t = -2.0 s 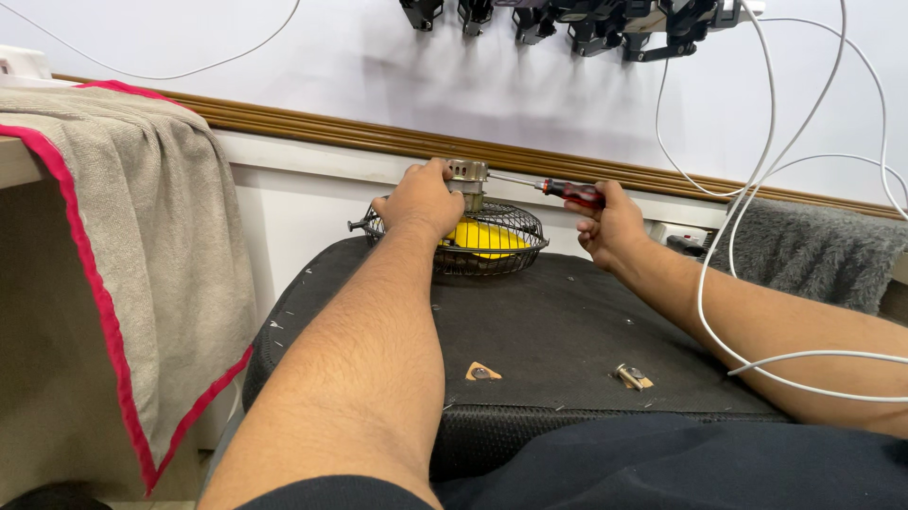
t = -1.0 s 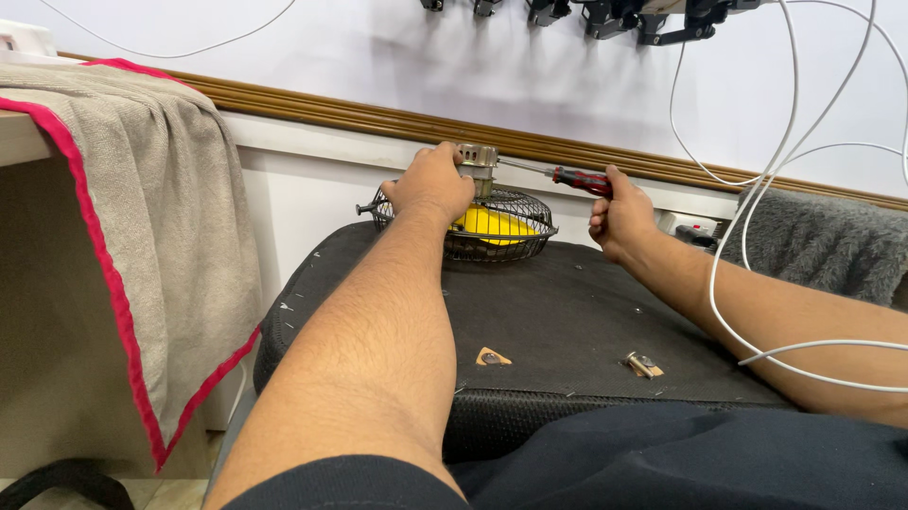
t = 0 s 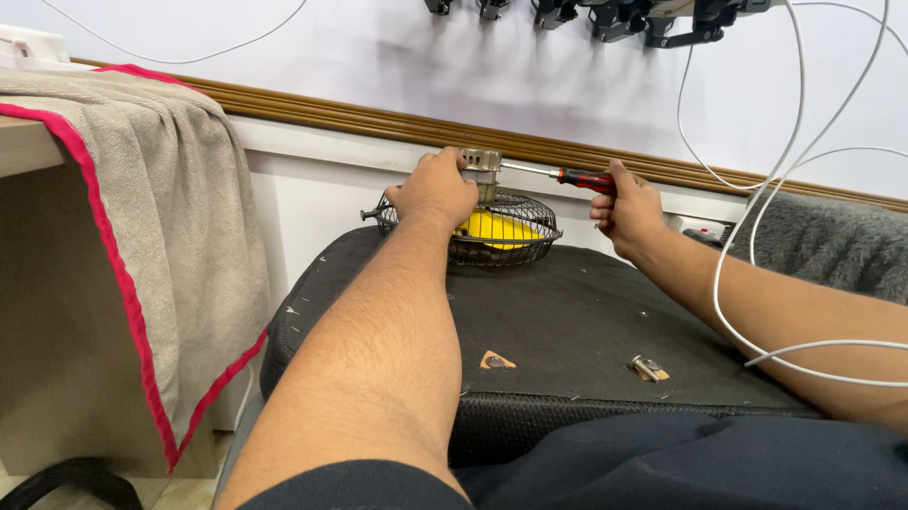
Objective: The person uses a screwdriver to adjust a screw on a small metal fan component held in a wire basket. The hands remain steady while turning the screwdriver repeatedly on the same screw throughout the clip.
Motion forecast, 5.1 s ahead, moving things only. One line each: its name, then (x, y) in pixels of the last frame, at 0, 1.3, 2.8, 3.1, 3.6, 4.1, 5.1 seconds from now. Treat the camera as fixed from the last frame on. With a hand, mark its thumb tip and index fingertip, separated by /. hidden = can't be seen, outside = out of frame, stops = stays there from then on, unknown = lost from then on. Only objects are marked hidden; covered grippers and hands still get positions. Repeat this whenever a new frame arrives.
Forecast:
red and black screwdriver: (573, 177) (572, 176) (573, 172) (571, 176) (574, 176) (572, 174) (581, 148)
right hand: (616, 162)/(606, 175) (617, 181)/(608, 180) (620, 172)/(610, 176) (626, 164)/(609, 186) (620, 173)/(607, 182) (616, 181)/(613, 176) (616, 119)/(616, 136)

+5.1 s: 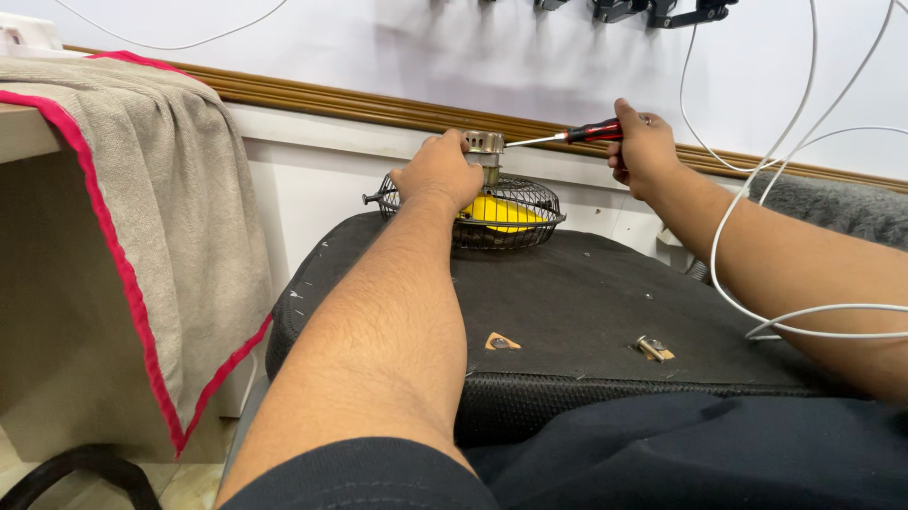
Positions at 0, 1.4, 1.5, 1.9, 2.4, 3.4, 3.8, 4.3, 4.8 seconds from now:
red and black screwdriver: (583, 133) (583, 144) (592, 135) (552, 144) (520, 173) (509, 179) stops
right hand: (618, 103)/(618, 120) (627, 133)/(628, 134) (643, 118)/(643, 120) (598, 104)/(588, 84) (558, 135)/(547, 107) (541, 144)/(546, 103) (519, 127)/(535, 103) (531, 143)/(524, 95) (532, 131)/(535, 105)

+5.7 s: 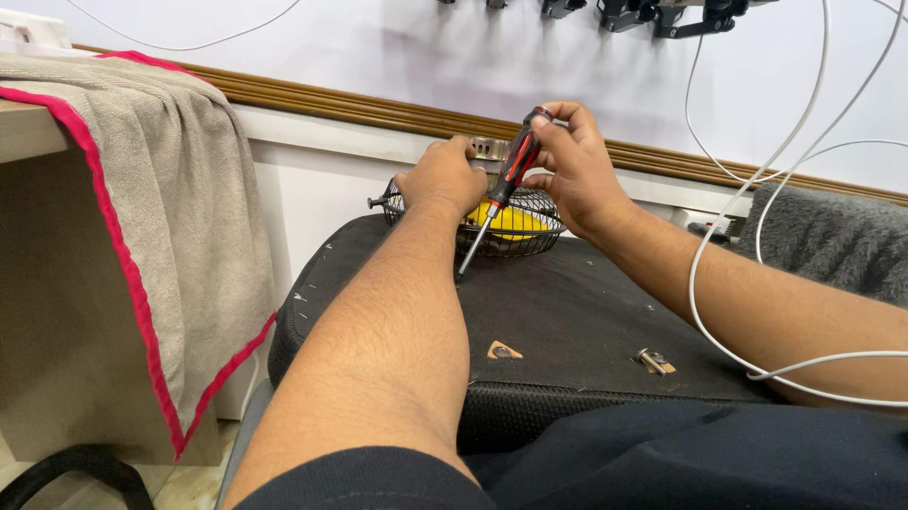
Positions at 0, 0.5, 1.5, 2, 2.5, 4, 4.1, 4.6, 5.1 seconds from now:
red and black screwdriver: (508, 181) (508, 183) (503, 182) (507, 183) (553, 158) (579, 164) stops
right hand: (536, 123)/(539, 112) (536, 125)/(529, 109) (526, 136)/(529, 118) (530, 136)/(530, 135) (589, 122)/(586, 131) (637, 151)/(613, 159) (635, 153)/(615, 169) (628, 158)/(616, 168) (624, 146)/(613, 153)

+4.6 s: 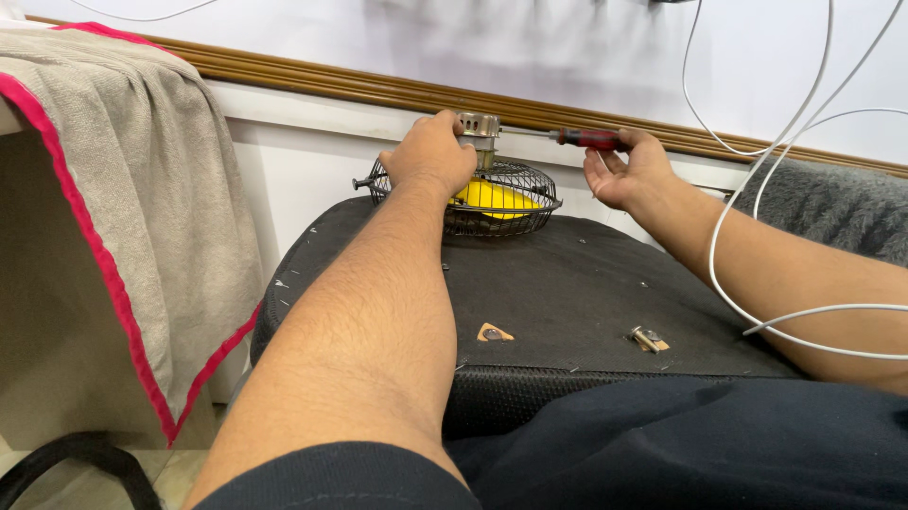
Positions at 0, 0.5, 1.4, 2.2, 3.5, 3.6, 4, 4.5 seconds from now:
right hand: (623, 133)/(611, 144) (619, 121)/(608, 129) (612, 144)/(601, 145) (630, 141)/(611, 147) (621, 134)/(610, 144) (619, 138)/(610, 150) (621, 153)/(603, 163) (624, 136)/(613, 140)

